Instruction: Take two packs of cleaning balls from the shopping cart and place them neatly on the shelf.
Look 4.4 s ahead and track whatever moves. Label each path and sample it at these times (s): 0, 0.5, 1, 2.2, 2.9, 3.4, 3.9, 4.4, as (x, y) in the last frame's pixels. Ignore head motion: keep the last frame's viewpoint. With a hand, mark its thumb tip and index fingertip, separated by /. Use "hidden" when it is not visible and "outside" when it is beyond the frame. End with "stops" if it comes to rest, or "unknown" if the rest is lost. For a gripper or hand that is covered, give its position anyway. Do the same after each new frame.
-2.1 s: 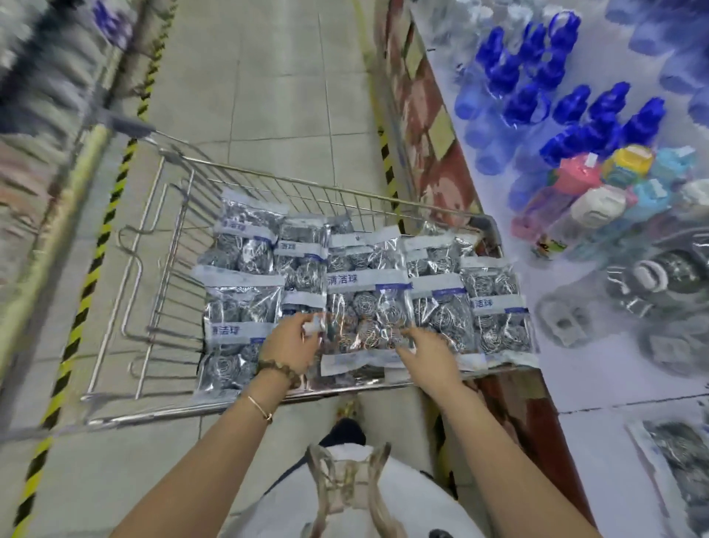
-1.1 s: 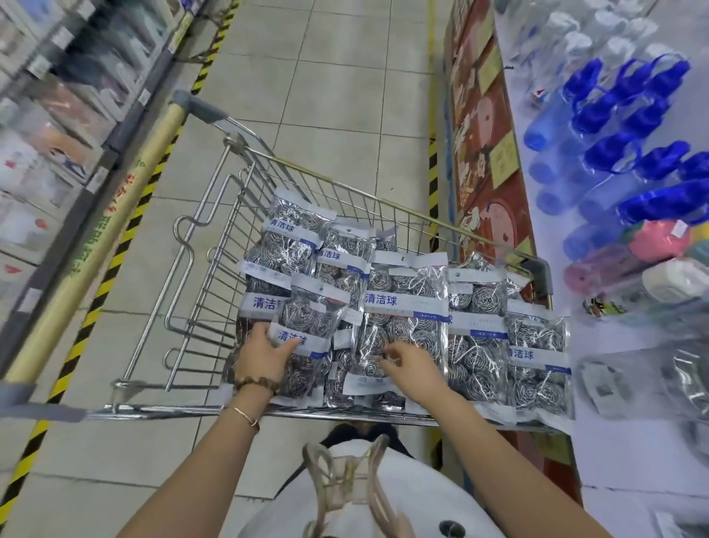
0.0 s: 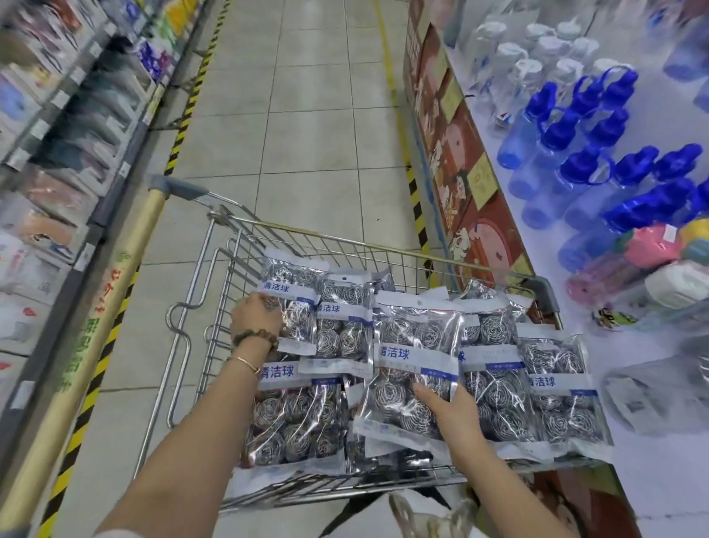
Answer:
small pack of steel cleaning balls: (412, 366) (418, 368) (463, 392) outside outside outside outside outside
small pack of steel cleaning balls: (288, 300) (292, 300) (330, 307) outside outside outside outside outside
left hand: (280, 308)/(266, 301) (288, 305)/(266, 303) (327, 318)/(304, 306) outside outside outside outside outside
right hand: (412, 386)/(423, 374) (415, 387)/(429, 380) (455, 409)/(467, 401) outside outside outside outside outside

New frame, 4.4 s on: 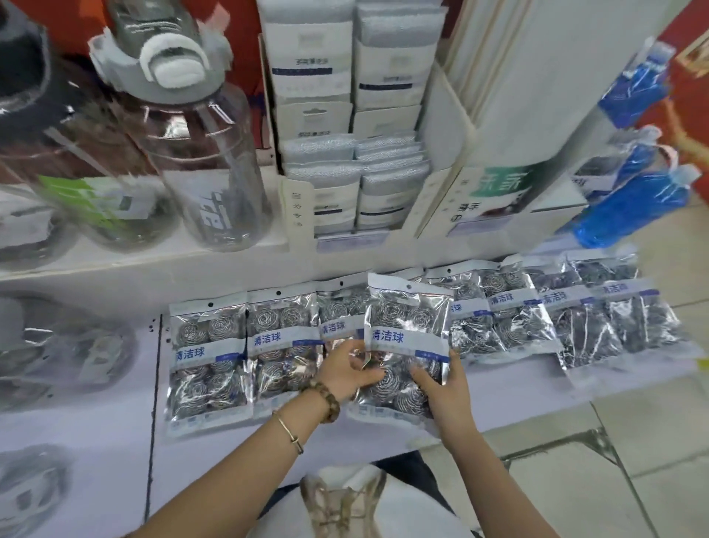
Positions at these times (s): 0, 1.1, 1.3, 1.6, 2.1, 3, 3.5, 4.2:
small pack of steel cleaning balls: (404, 346) (520, 297) stops
left hand: (386, 371)/(368, 345) (473, 351)/(471, 312) (473, 350)/(475, 310) (467, 347)/(474, 309) (488, 350)/(473, 327) outside outside outside
right hand: (410, 365)/(431, 342) (518, 327)/(523, 291) (506, 337)/(504, 298) (502, 333)/(500, 293) (505, 344)/(495, 315) outside outside outside

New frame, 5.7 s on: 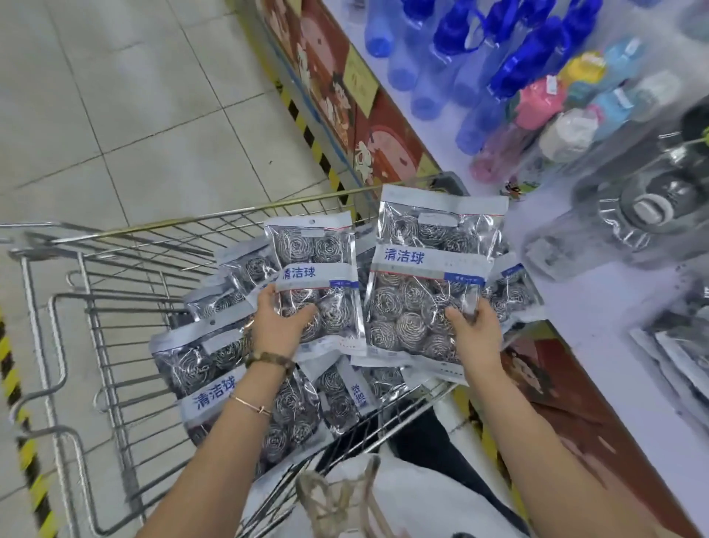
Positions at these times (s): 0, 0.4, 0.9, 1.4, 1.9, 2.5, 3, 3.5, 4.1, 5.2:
small pack of steel cleaning balls: (316, 283) (412, 285) (604, 390) outside outside outside outside outside outside outside
large pack of steel cleaning balls: (430, 280) (533, 312) outside outside outside outside outside outside outside outside
left hand: (315, 306)/(280, 281) (411, 310)/(375, 272) (625, 429)/(590, 368) outside outside outside outside outside outside outside
right hand: (446, 307)/(456, 300) (547, 349)/(552, 349) outside outside outside outside outside outside outside outside

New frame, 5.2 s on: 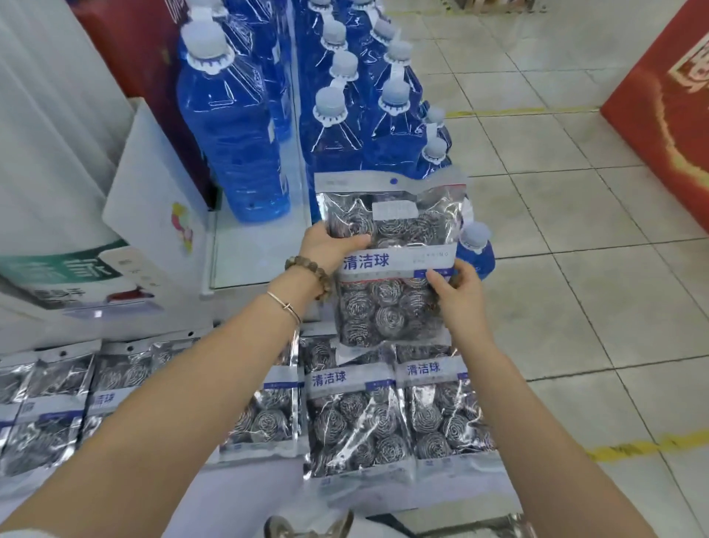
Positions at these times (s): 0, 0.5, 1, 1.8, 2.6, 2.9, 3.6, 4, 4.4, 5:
large pack of steel cleaning balls: (390, 261) (377, 253) (377, 254) (371, 257) stops
left hand: (372, 239)/(351, 229) (353, 237)/(316, 219) (349, 244)/(325, 193) (318, 300)/(303, 265) outside outside outside outside outside outside
right hand: (427, 268)/(435, 259) (414, 264)/(416, 266) (409, 264)/(413, 271) (381, 306)/(384, 284) outside outside outside outside outside outside

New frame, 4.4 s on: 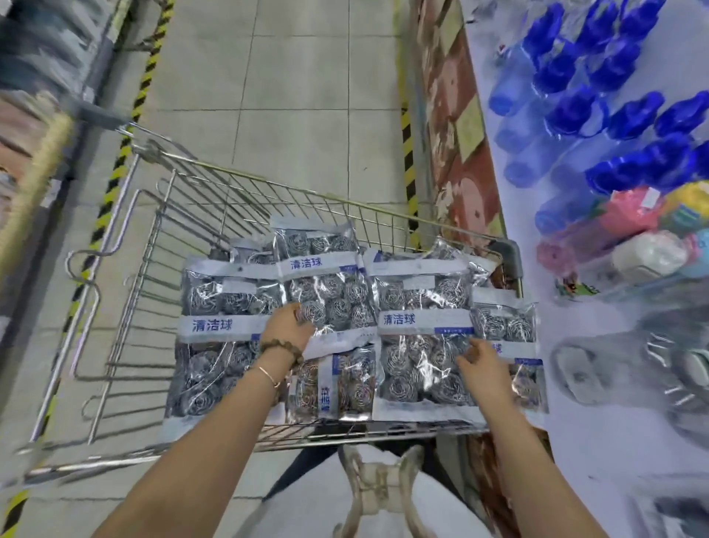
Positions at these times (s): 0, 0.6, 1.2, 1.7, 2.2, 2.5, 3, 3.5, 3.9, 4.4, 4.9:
large pack of steel cleaning balls: (323, 283) (327, 285) (326, 281) (308, 292) (346, 286) (387, 288) (487, 350) outside outside outside outside
large pack of steel cleaning balls: (424, 336) (424, 335) (422, 331) (427, 321) (455, 333) (501, 358) (607, 495) outside outside outside outside
left hand: (311, 323)/(303, 312) (330, 296)/(296, 299) (328, 304)/(304, 306) (305, 316)/(281, 314) (330, 316)/(318, 299) (362, 316)/(357, 298) (478, 367)/(457, 320) outside outside outside outside
right hand: (456, 356)/(468, 339) (442, 337)/(476, 336) (434, 343)/(457, 341) (440, 337)/(463, 330) (473, 352)/(496, 341) (523, 387)/(549, 380) outside outside outside unknown

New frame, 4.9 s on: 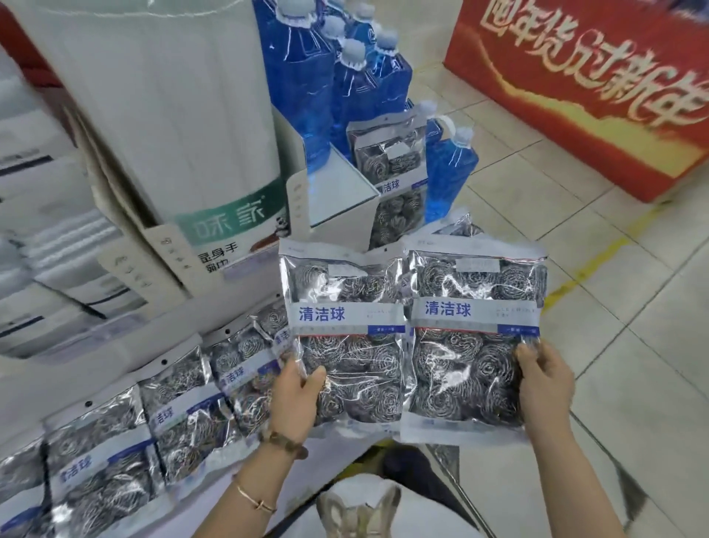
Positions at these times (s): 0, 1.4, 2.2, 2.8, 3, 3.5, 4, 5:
large pack of steel cleaning balls: (346, 333) (430, 277) (430, 276) (429, 275) (429, 275) (429, 275) (429, 275) hidden
large pack of steel cleaning balls: (471, 333) (473, 256) (478, 249) (479, 248) (479, 248) (479, 248) (479, 248) hidden
left hand: (322, 364)/(317, 367) (438, 289)/(422, 296) (456, 284)/(420, 260) (462, 296)/(423, 264) (462, 295)/(423, 264) (444, 286)/(427, 277) (410, 353)/(392, 348) outside
right hand: (520, 346)/(516, 338) (502, 238)/(503, 243) (477, 257)/(467, 236) (474, 283)/(457, 245) (474, 283)/(456, 245) (472, 264)/(460, 241) (431, 297)/(412, 286) outside

